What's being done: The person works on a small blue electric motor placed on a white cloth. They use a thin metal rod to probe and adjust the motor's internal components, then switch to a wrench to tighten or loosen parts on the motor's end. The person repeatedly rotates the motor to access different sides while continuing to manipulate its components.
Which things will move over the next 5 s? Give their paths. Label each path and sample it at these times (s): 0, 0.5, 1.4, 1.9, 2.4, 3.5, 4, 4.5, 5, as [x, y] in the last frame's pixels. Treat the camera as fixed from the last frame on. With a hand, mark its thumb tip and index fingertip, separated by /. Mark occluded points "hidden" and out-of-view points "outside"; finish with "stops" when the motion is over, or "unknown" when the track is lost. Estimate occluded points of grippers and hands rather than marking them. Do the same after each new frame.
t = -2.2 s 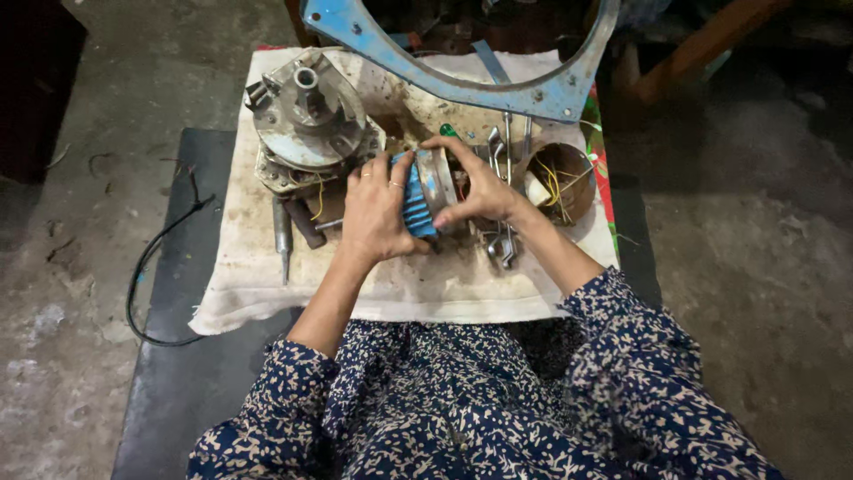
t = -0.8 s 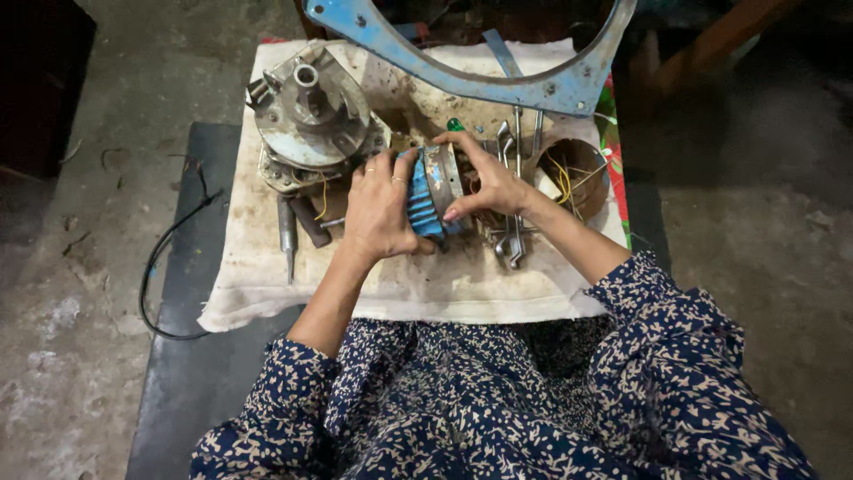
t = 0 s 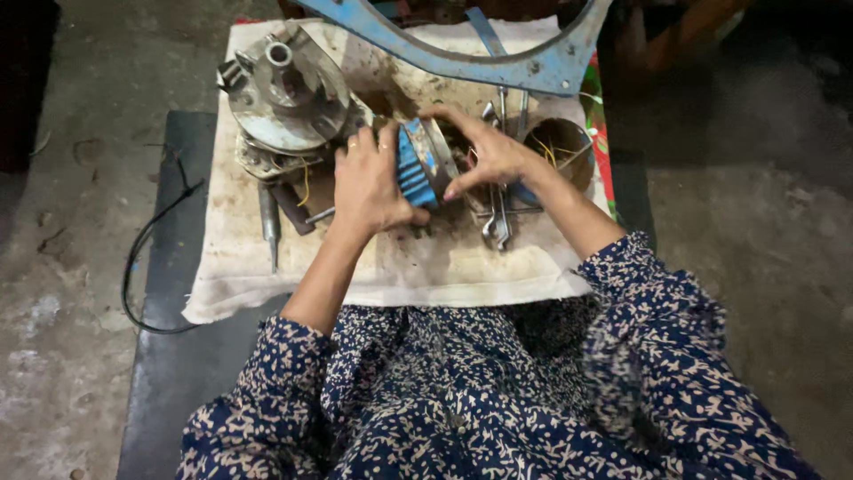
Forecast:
long steel ring wrench: [496, 185] [482, 166] [485, 213] [514, 275] [444, 135] [459, 123] [449, 159] [280, 298] [299, 234]
left hand: [424, 221]/[393, 121] [427, 205]/[390, 118] [432, 205]/[391, 127] [431, 203]/[390, 124] [428, 204]/[388, 128] [430, 209]/[386, 125] [428, 224]/[417, 171] [378, 277]/[356, 256] [367, 275]/[359, 254]
right hand: [449, 201]/[428, 113] [477, 207]/[495, 202] [483, 237]/[481, 223] [547, 304]/[532, 299] [470, 191]/[479, 192] [472, 187]/[481, 191] [472, 208]/[479, 213] [348, 302]/[343, 295] [332, 265]/[338, 267]

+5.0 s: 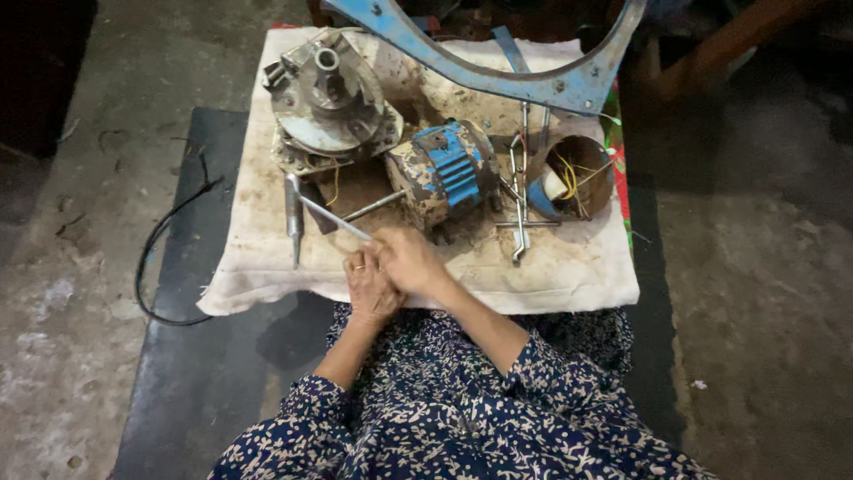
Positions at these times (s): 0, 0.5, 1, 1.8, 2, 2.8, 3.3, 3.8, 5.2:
small blue electric motor: [441, 172] [441, 172] [441, 172] [440, 172] [441, 167] [455, 161] [460, 166] [460, 164] [458, 182]
long steel ring wrench: [341, 224] [382, 249] [569, 175] [539, 196] [535, 188] [561, 172] stops
left hand: [394, 271]/[387, 250] [398, 258]/[385, 236] [387, 203]/[376, 206] [379, 185]/[367, 215] [381, 187]/[367, 205] [502, 169]/[447, 92] [483, 202]/[460, 109] [486, 195]/[455, 123] [457, 232]/[482, 138]
right hand: [369, 256]/[373, 259] [424, 258]/[429, 260] [550, 213]/[550, 220] [518, 215]/[531, 204] [515, 206]/[527, 191] [585, 187]/[586, 185] [575, 187]/[586, 180] [592, 189]/[600, 178] [553, 173]/[565, 172]

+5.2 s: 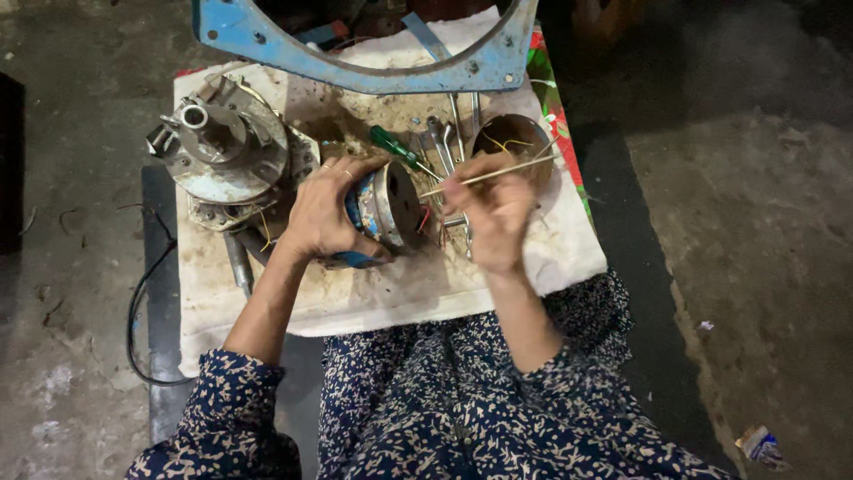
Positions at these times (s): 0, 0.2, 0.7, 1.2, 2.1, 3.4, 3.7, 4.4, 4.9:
thin metal rod: [488, 175] [467, 184] [450, 188] [436, 213] [438, 204] [448, 201] [443, 197] [437, 203] [434, 205]
left hand: [384, 257]/[383, 158] [384, 258]/[383, 158] [383, 258]/[382, 157] [381, 256]/[378, 158] [383, 258]/[378, 160] [411, 255]/[413, 152] [406, 248]/[377, 162] [334, 186]/[344, 174] [339, 194]/[346, 185]
right hand: [452, 181]/[465, 176] [428, 189]/[443, 183] [414, 198]/[423, 191] [460, 219]/[447, 203] [471, 209]/[453, 194] [464, 200]/[455, 194] [461, 196]/[455, 192] [458, 209]/[447, 201] [451, 213]/[438, 206]

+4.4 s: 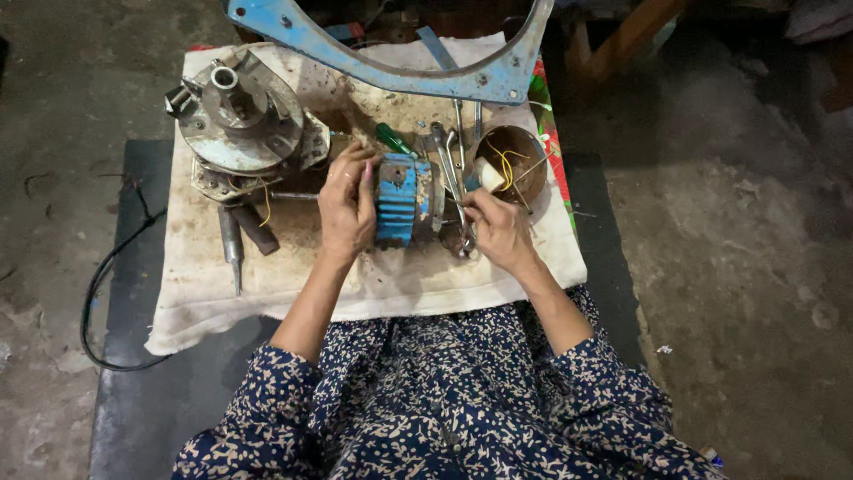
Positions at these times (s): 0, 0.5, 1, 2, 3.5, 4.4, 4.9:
left hand: [366, 169]/[377, 159] [370, 177]/[379, 170] [373, 179]/[377, 172] [380, 199]/[382, 182] [362, 164]/[371, 157] [367, 168]/[371, 158] [393, 179]/[345, 141]
right hand: [475, 209]/[466, 200] [468, 212]/[457, 204] [462, 209]/[457, 202] [460, 206]/[456, 205] [463, 199]/[452, 190] [465, 201]/[454, 192] [456, 196]/[457, 194]

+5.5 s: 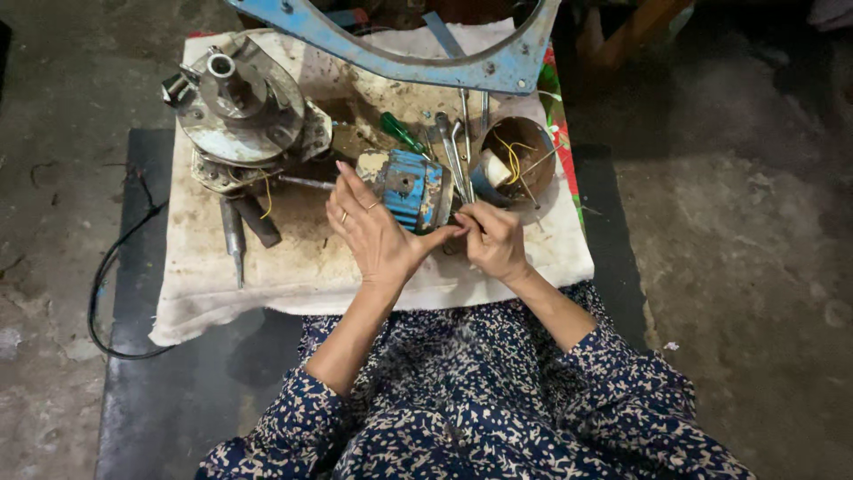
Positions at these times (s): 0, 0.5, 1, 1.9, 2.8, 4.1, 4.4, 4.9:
thin metal rod: [456, 216] [458, 210] [452, 197] [454, 192] [459, 193] [456, 202] [457, 197] [457, 208]
left hand: [457, 229]/[335, 167] [447, 235]/[338, 168] [449, 220]/[338, 160] [450, 210]/[333, 159] [443, 218]/[344, 164] [430, 237]/[362, 152] [414, 245]/[406, 142] [401, 250]/[419, 157]
right hand: [463, 213]/[464, 213] [456, 215]/[465, 225] [454, 198]/[457, 199] [463, 192]/[468, 188] [460, 196]/[469, 198] [457, 204]/[473, 210] [457, 197]/[476, 206] [459, 206]/[478, 218]

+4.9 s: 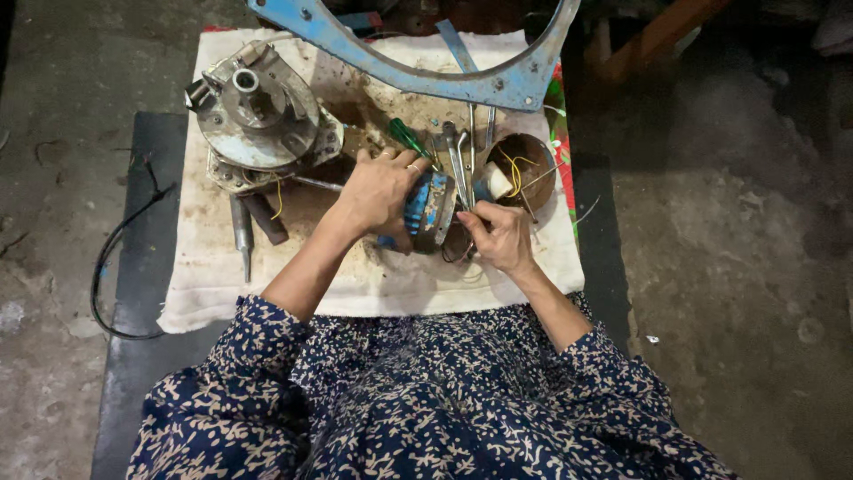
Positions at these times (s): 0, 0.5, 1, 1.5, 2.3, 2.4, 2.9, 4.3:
small blue electric motor: [411, 203] [414, 212] [407, 207] [400, 207] [390, 215] [387, 215] [385, 212] [381, 209]
thin metal rod: [458, 213] [464, 222] [453, 220] [444, 213] [431, 223] [428, 226] [427, 224] [426, 213]
left hand: [403, 252]/[424, 163] [405, 258]/[425, 166] [402, 249]/[420, 163] [395, 252]/[414, 161] [386, 263]/[412, 173] [384, 262]/[406, 174] [380, 266]/[399, 164] [384, 253]/[403, 162]
right hand: [460, 212]/[478, 224] [461, 222]/[474, 238] [456, 217]/[476, 231] [447, 212]/[466, 221] [431, 223]/[455, 230] [427, 225]/[453, 231] [430, 224]/[451, 228] [428, 216]/[442, 217]

